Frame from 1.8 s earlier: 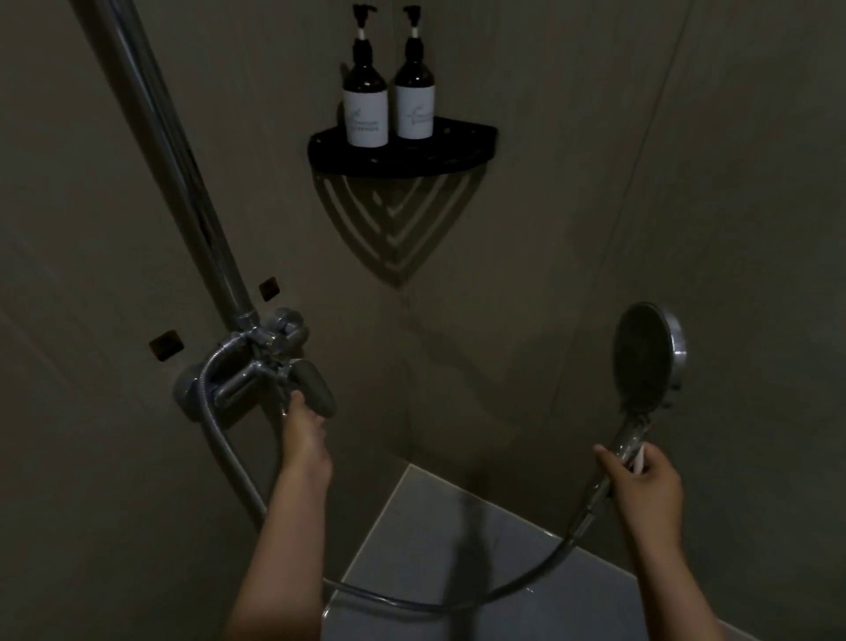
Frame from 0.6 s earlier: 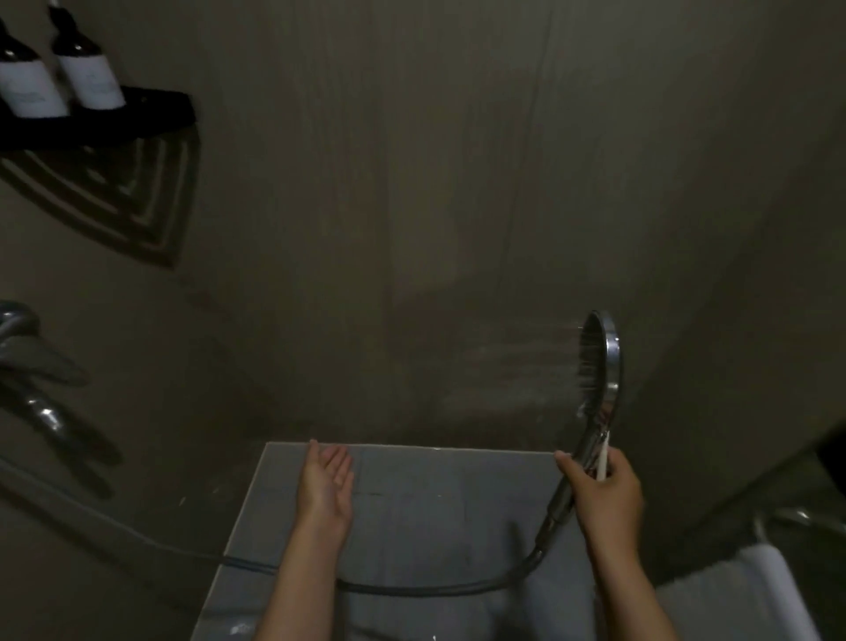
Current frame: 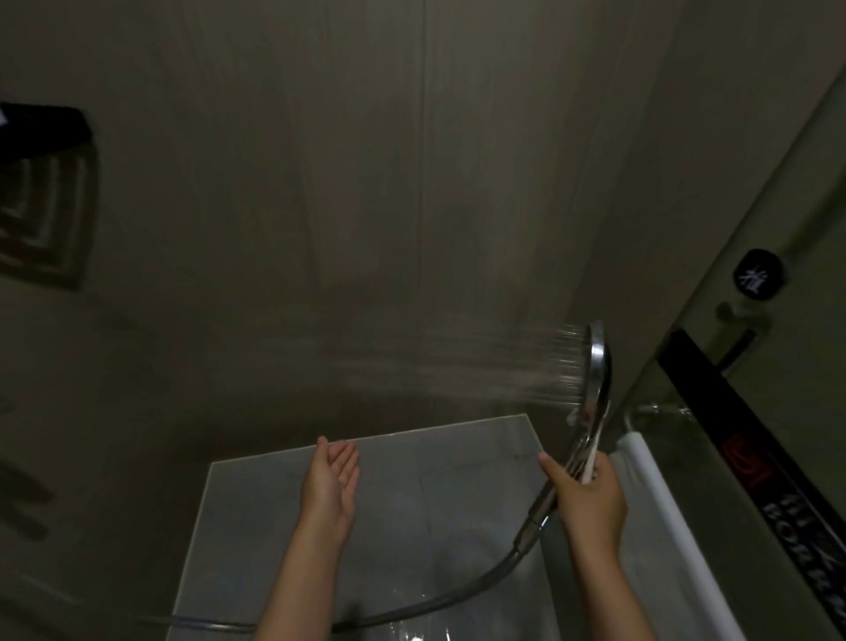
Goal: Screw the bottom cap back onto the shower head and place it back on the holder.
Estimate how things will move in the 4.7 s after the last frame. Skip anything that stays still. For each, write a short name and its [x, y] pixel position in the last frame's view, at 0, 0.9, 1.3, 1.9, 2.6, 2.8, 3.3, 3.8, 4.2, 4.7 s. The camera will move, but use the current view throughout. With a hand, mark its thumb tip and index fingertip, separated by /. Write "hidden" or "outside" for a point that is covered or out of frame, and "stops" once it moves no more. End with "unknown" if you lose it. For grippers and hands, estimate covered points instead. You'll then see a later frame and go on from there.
chrome handheld shower head: [594, 399] [603, 387] [594, 387] [596, 388] [617, 397] [619, 401] [619, 412] [593, 408] [579, 399] [545, 379]
white toothbrush with dark bristles: [591, 459] [602, 451] [594, 453] [599, 449] [632, 440] [638, 442] [638, 449] [606, 444] [592, 436] [562, 414]
left hand: [324, 436]/[342, 440] [346, 399]/[362, 399] [346, 399]/[362, 398] [336, 397]/[357, 398] [342, 404]/[370, 400] [340, 409]/[366, 405] [329, 419]/[357, 420] [323, 426]/[349, 427] [318, 428]/[341, 428] [300, 426]/[324, 423]
right hand: [543, 455]/[561, 463] [560, 445]/[573, 456] [553, 447]/[566, 462] [555, 445]/[568, 457] [570, 450]/[594, 450] [572, 450]/[604, 454] [575, 461]/[601, 460] [556, 470]/[566, 469] [543, 464]/[552, 458] [516, 441]/[529, 441]

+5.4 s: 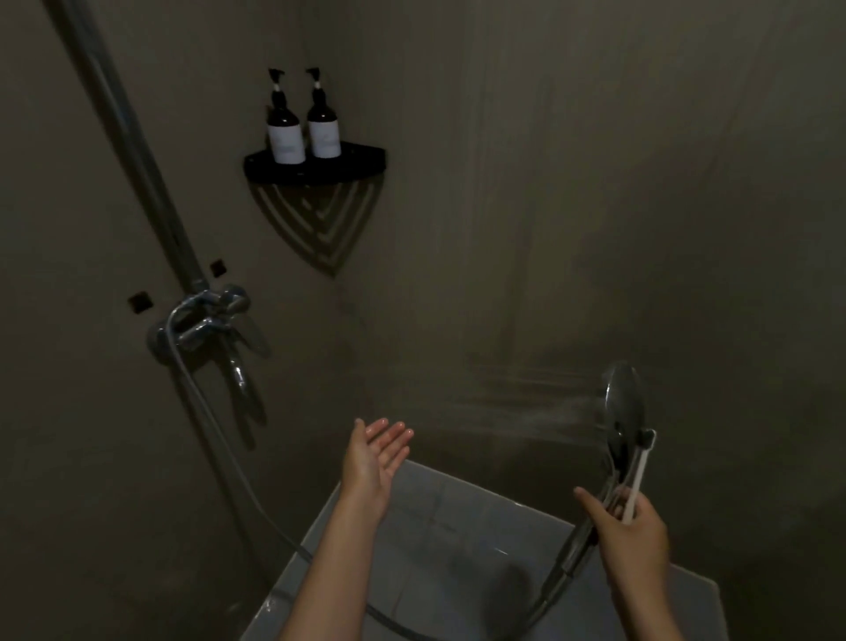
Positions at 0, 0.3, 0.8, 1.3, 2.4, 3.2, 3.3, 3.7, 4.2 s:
chrome handheld shower head: [619, 439] [496, 371] [390, 317] [362, 301] [340, 288] [345, 281] [341, 282] [314, 284] [313, 285]
white toothbrush with dark bristles: [637, 482] [510, 397] [402, 333] [378, 313] [358, 296] [363, 290] [358, 289] [334, 292] [341, 302]
left hand: [362, 420]/[392, 423] [304, 362]/[324, 361] [266, 338]/[275, 333] [256, 346]/[263, 338] [261, 346]/[263, 342] [259, 348]/[264, 341] [274, 350]/[282, 345] [341, 348]/[338, 342] [345, 346]/[343, 337]
right hand: [575, 491]/[592, 503] [470, 410]/[481, 415] [375, 351]/[384, 353] [354, 332]/[363, 332] [338, 317]/[347, 318] [342, 307]/[352, 311] [339, 306]/[348, 310] [321, 310]/[318, 303] [325, 312]/[322, 304]

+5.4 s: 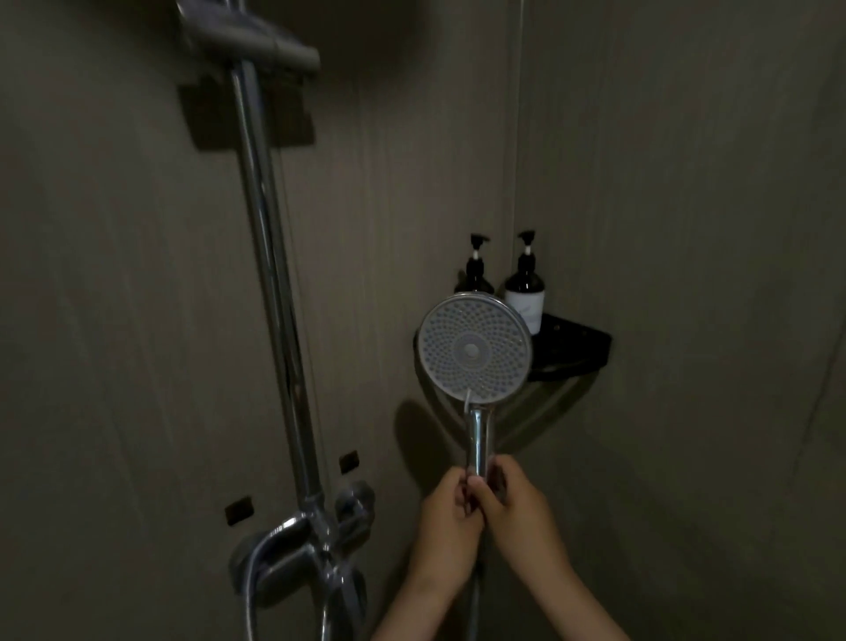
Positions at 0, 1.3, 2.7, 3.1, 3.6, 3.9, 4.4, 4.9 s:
chrome handheld shower head: [475, 373] outside outside outside outside outside outside outside
left hand: [483, 497]/[493, 493] outside/[392, 8] outside outside outside outside outside [328, 8]/outside
right hand: [470, 479]/[480, 484] outside outside outside outside outside outside outside

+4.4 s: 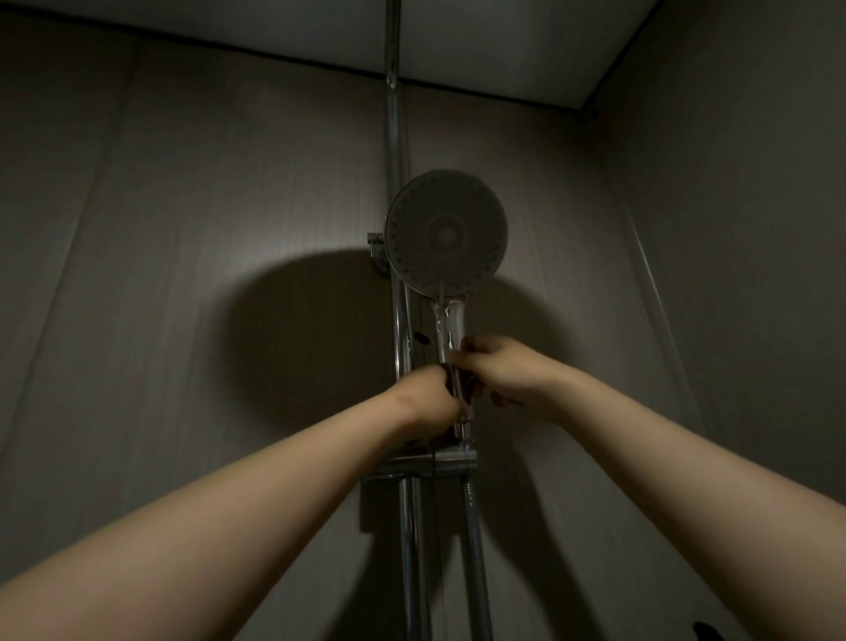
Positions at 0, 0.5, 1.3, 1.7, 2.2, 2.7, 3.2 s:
chrome handheld shower head: [448, 267] [462, 287] [464, 293] [464, 293] hidden hidden hidden
white toothbrush with dark bristles: [424, 340] [432, 356] [645, 581] outside outside outside outside
left hand: [474, 391]/[472, 399] [483, 425]/[478, 389] [614, 609]/[639, 635] outside outside outside outside
right hand: [446, 350]/[451, 366] [453, 368]/[454, 384] [677, 619]/[661, 592] outside unknown

